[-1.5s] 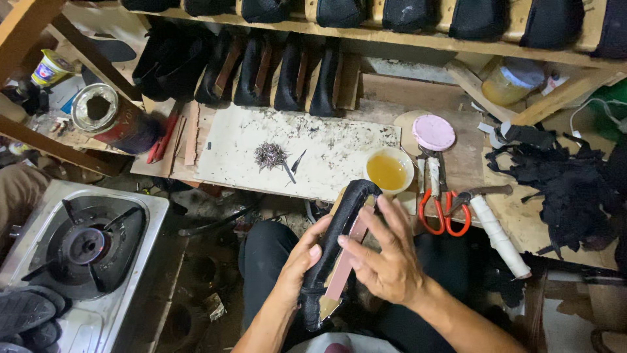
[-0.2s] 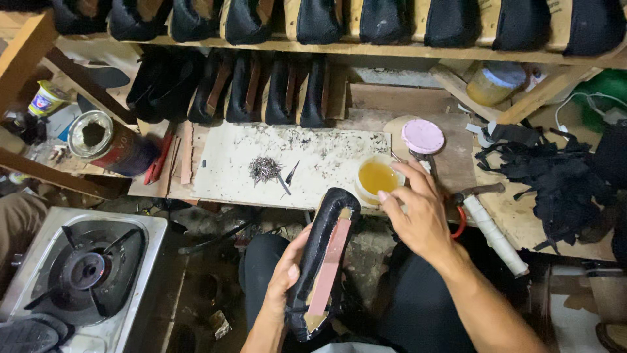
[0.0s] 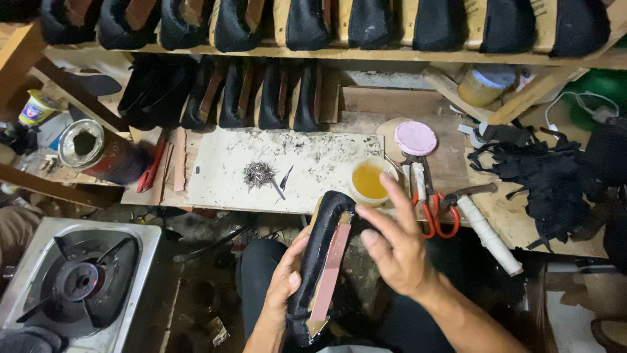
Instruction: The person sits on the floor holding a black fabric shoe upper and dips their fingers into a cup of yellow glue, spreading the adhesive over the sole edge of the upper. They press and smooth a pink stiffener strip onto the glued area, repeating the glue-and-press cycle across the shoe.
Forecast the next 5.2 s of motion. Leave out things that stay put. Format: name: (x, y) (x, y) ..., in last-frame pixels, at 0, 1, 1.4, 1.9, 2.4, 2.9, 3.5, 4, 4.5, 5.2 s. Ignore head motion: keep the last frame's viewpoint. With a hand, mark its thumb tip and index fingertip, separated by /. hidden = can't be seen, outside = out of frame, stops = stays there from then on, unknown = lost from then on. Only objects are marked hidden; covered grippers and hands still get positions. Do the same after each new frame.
black shoe on last with pink strip: (320, 267) (327, 272) (315, 267) (323, 266) (333, 270) (335, 264) (318, 258) (328, 251) (334, 251) (323, 250)
left hand: (294, 275)/(314, 236) (299, 272)/(321, 237) (287, 261)/(312, 231) (298, 269)/(307, 234) (308, 276)/(321, 235) (309, 264)/(320, 229) (291, 261)/(306, 223) (301, 254)/(311, 219) (309, 247)/(322, 216) (296, 243)/(316, 215)
right hand: (367, 230)/(364, 207) (356, 235)/(350, 210) (361, 212)/(362, 195) (369, 212)/(373, 209) (349, 256)/(335, 230) (342, 291)/(329, 271) (361, 204)/(370, 177) (353, 268)/(341, 254) (345, 289)/(326, 273) (357, 228)/(355, 217)

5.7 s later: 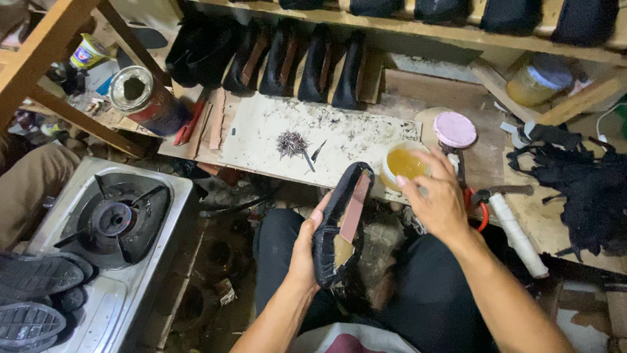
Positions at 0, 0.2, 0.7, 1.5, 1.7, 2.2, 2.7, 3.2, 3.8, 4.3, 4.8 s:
black shoe on last with pink strip: (342, 226) (350, 227) (352, 233) (356, 230) (357, 232) (360, 233) (364, 233) (356, 230) (352, 231) (358, 234) (335, 257)
left hand: (317, 213)/(337, 191) (325, 210)/(348, 188) (329, 213)/(356, 188) (332, 213)/(362, 200) (335, 212)/(363, 200) (339, 218)/(362, 188) (339, 237)/(352, 198) (325, 211)/(354, 208) (329, 214)/(352, 186) (336, 225)/(347, 192) (304, 219)/(349, 220)
right hand: (399, 185)/(402, 184) (377, 256)/(366, 237) (359, 280)/(345, 260) (355, 284)/(341, 264) (356, 289)/(342, 271) (362, 303)/(348, 288) (366, 280)/(354, 263) (370, 284)/(352, 261) (357, 307)/(343, 291) (362, 287)/(348, 268) (385, 267)/(372, 211)

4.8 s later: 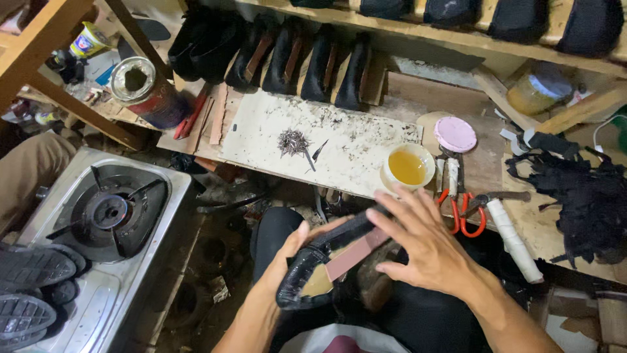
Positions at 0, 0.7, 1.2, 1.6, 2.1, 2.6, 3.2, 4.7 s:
black shoe on last with pink strip: (333, 257) (318, 236) (311, 247) (332, 244) (335, 252) (325, 246) (342, 244) (337, 256)
left hand: (304, 218)/(348, 221) (289, 223)/(311, 215) (289, 214)/(319, 220) (314, 210)/(346, 217) (319, 214)/(346, 222) (303, 216)/(328, 222) (323, 213)/(350, 207) (324, 222)/(352, 225)
right hand: (382, 268)/(372, 212) (363, 233)/(374, 188) (399, 190)/(404, 191) (353, 264)/(342, 242) (375, 216)/(365, 198) (392, 190)/(402, 171) (354, 294)/(334, 275) (385, 219)/(382, 186)

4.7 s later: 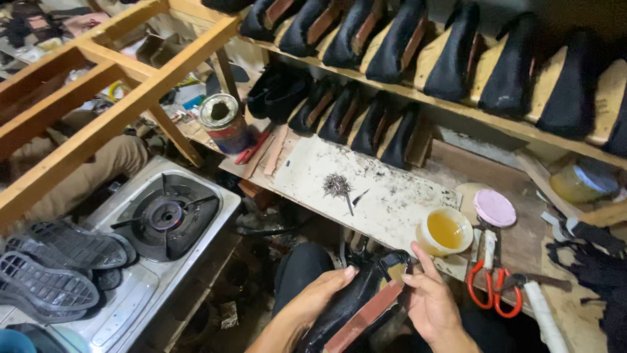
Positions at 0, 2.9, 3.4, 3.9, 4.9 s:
black shoe on last with pink strip: (358, 306) outside outside hidden hidden
black shoe on last with pink strip: hidden outside (458, 1) (430, 77) (345, 282)
left hand: (353, 267)/(378, 277) outside unknown

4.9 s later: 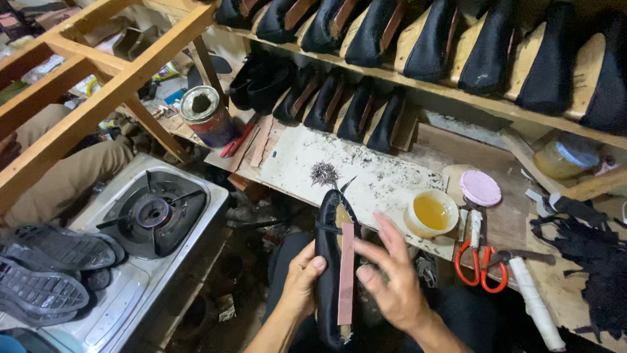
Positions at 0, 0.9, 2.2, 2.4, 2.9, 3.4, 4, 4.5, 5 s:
black shoe on last with pink strip: (337, 269) (314, 277) (340, 284) (339, 282) (352, 287) (356, 289) (358, 293) (357, 290) (361, 294)
left hand: (322, 261)/(336, 240) (303, 254)/(315, 238) (331, 254)/(338, 232) (330, 249)/(342, 231) (345, 270)/(355, 241) (355, 280)/(365, 245) (358, 289)/(370, 249) (357, 287)/(367, 247) (362, 297)/(370, 251)
right hand: (360, 270)/(353, 242) (415, 231)/(432, 208) (410, 233)/(410, 223) (406, 237)/(421, 212) (402, 263)/(395, 243) (392, 274)/(388, 252) (412, 261)/(409, 239) (387, 285)/(382, 266) (418, 262)/(411, 242)

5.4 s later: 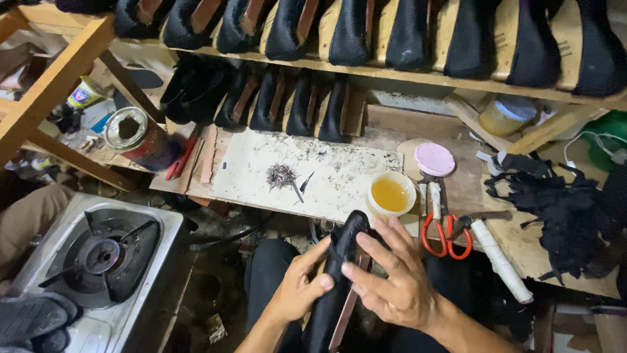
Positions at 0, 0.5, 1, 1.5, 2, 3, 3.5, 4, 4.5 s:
black shoe on last with pink strip: (338, 284) (318, 279) (323, 281) (342, 288) (341, 285) (320, 253) (329, 250) (338, 251) (336, 250)
left hand: (332, 279)/(335, 237) (297, 251)/(315, 244) (305, 274)/(317, 245) (325, 289)/(339, 252) (327, 277)/(340, 245) (296, 256)/(311, 231) (324, 260)/(313, 227) (330, 259)/(321, 226) (324, 256)/(319, 225)
right hand: (357, 282)/(347, 267) (382, 220)/(390, 197) (390, 210)/(397, 200) (361, 269)/(348, 244) (360, 285)/(346, 271) (383, 218)/(390, 198) (399, 203)/(408, 204) (356, 321)/(342, 282) (360, 306)/(350, 288)

